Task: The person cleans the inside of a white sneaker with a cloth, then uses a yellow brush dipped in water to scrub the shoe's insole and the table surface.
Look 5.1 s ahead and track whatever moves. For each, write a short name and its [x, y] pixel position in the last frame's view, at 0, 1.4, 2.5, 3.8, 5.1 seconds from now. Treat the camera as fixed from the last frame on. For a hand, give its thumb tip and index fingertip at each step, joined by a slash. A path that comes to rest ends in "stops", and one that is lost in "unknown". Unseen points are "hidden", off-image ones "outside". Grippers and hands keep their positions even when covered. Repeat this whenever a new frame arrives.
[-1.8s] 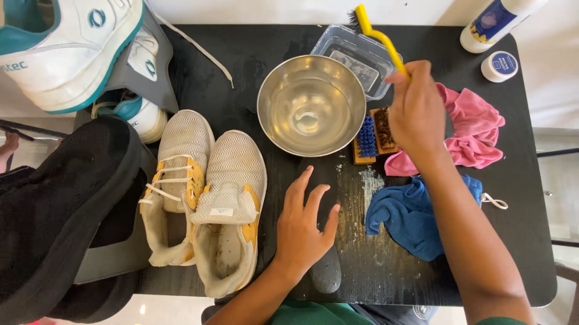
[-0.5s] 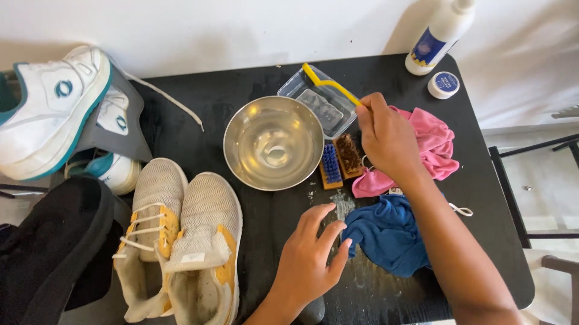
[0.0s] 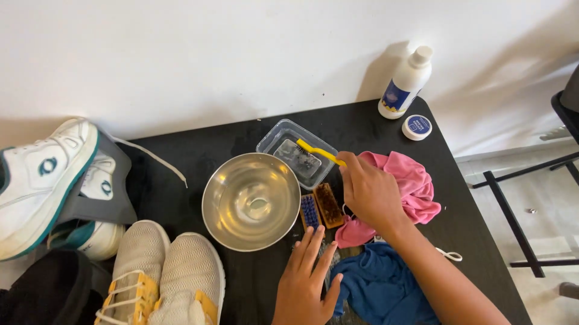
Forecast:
yellow brush: [323, 153] [325, 152] [329, 191] [313, 310] [317, 311]
black insole: [271, 289] [271, 289] [271, 289] [273, 311] [280, 306]
left hand: [341, 272]/[337, 243] [335, 271]/[334, 250] outside/[268, 317] outside/[257, 312] outside/[261, 307]
right hand: [343, 170]/[340, 161] [343, 166]/[346, 173] [357, 212]/[352, 204] [328, 298]/[329, 309] [336, 310]/[337, 315]

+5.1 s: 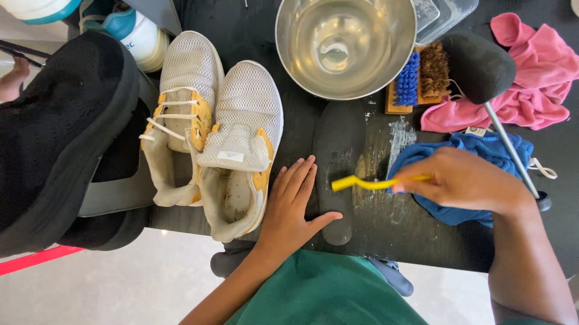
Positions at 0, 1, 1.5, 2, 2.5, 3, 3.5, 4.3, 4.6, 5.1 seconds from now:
yellow brush: [373, 185] [371, 196] [375, 160] [371, 198] [370, 161] [368, 193] [380, 156] [369, 173] [372, 150] [364, 149]
right hand: [398, 188]/[392, 194] [403, 197]/[395, 199] [410, 176]/[409, 177] [404, 195]/[398, 201] [403, 175]/[396, 181] [399, 193]/[393, 199] [403, 171]/[394, 180] [396, 178]/[392, 181] [398, 162]/[394, 164] [395, 155]/[390, 152]

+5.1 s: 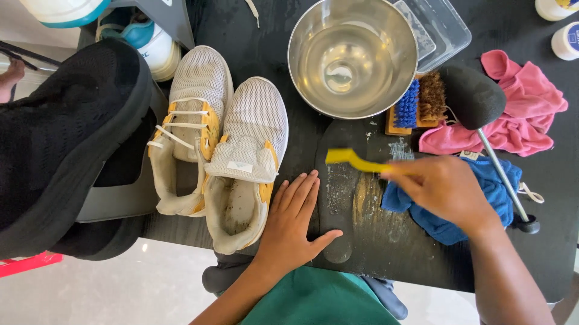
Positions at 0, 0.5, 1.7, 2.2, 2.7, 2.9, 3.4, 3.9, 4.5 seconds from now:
yellow brush: [364, 165] [370, 151] [395, 146] [375, 89] [388, 65] [391, 71] [380, 67] [352, 83] [368, 70]
black insole: [341, 188] [340, 189] [337, 215] [350, 198] [348, 207] [341, 191] [344, 236] [340, 219] [339, 212]
left hand: [341, 231]/[320, 179] [341, 231]/[327, 182] [321, 225]/[334, 209] [338, 203]/[336, 183] [337, 203]/[333, 176] [340, 211]/[327, 187] [335, 220]/[310, 219] [330, 224]/[319, 219] [329, 224]/[332, 207]
right hand: [393, 172]/[388, 169] [390, 168]/[387, 161] [412, 162]/[424, 152] [395, 106]/[403, 97] [408, 90]/[418, 84] [413, 93]/[421, 86] [398, 87]/[409, 83] [367, 92]/[379, 96] [411, 92]/[395, 71]

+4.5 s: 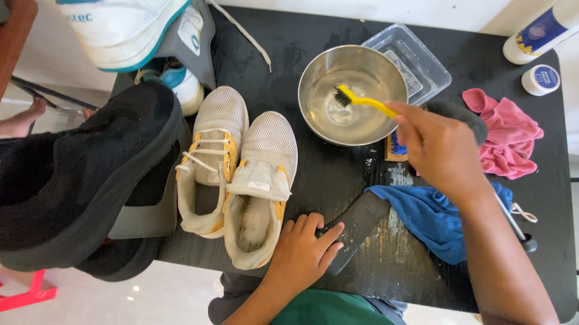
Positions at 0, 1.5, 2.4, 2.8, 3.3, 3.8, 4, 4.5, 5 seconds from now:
yellow brush: [368, 102] [356, 198] [357, 199] [355, 194] [360, 197] [354, 220] [358, 217] [355, 213] [356, 205]
black insole: [347, 231] [333, 203] stops
left hand: [338, 242]/[340, 226] [351, 238]/[317, 190] [353, 242]/[316, 189] [352, 242]/[315, 190] [352, 242]/[315, 190] [354, 247]/[316, 189] [355, 249]/[315, 189] [358, 255]/[315, 189] [359, 256]/[315, 189]
right hand: [406, 119]/[391, 103] [375, 210]/[371, 197] [380, 206]/[375, 195] [380, 205]/[372, 194] [389, 211]/[375, 199] [382, 223]/[373, 216] [387, 225]/[372, 217] [384, 218]/[371, 207] [382, 217]/[374, 207]

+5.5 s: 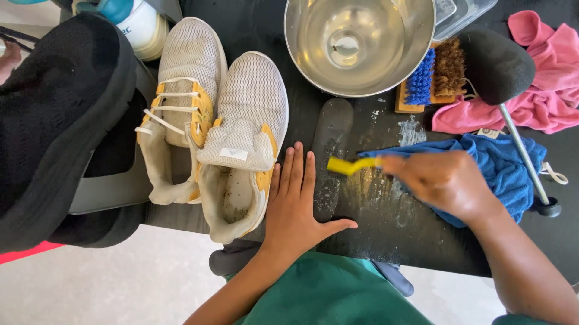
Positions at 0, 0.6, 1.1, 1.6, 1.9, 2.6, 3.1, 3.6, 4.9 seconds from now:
yellow brush: [360, 163] [364, 173] [370, 145] [357, 151] [373, 137] [359, 175] [375, 139] [355, 159] [357, 163]
black insole: [327, 169] [328, 167] [328, 168] [325, 163] [329, 179] [331, 188] stops
left hand: [357, 223]/[311, 151] [357, 224]/[312, 151] [357, 223]/[313, 151] [346, 206]/[317, 164] [340, 215]/[325, 185] [333, 222]/[318, 196] stops
right hand: [393, 171]/[386, 161] [401, 177]/[392, 170] [403, 158]/[392, 153] [378, 161]/[375, 153] [394, 155]/[392, 142] [378, 183]/[376, 189] [392, 158]/[392, 155] [383, 171]/[380, 164] [374, 177]/[372, 181]

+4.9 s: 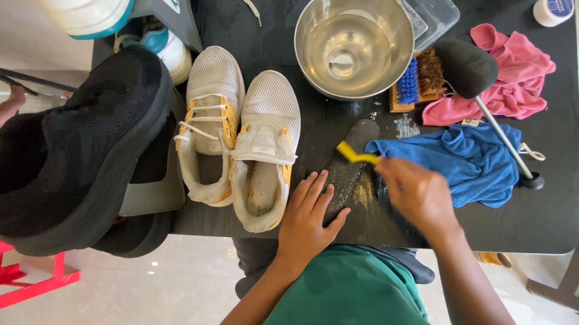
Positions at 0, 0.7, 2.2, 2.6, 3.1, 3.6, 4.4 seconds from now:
yellow brush: [362, 157] [353, 170] [374, 67] [408, 45] [444, 20] [439, 26] [443, 25]
black insole: [343, 176] [340, 176] [339, 158] [340, 158] [339, 157] [344, 154] [387, 146]
left hand: [348, 207]/[331, 188] [346, 208]/[325, 201] [348, 190]/[342, 169] [348, 189]/[342, 169] [348, 189]/[341, 170] [354, 188]/[350, 173] [454, 90]/[452, 73]
right hand: [378, 167]/[377, 171] [374, 180]/[372, 183] [398, 83]/[391, 77] [428, 57]/[418, 47] [460, 31]/[457, 24] [455, 35]/[449, 33] [455, 39]/[449, 33]

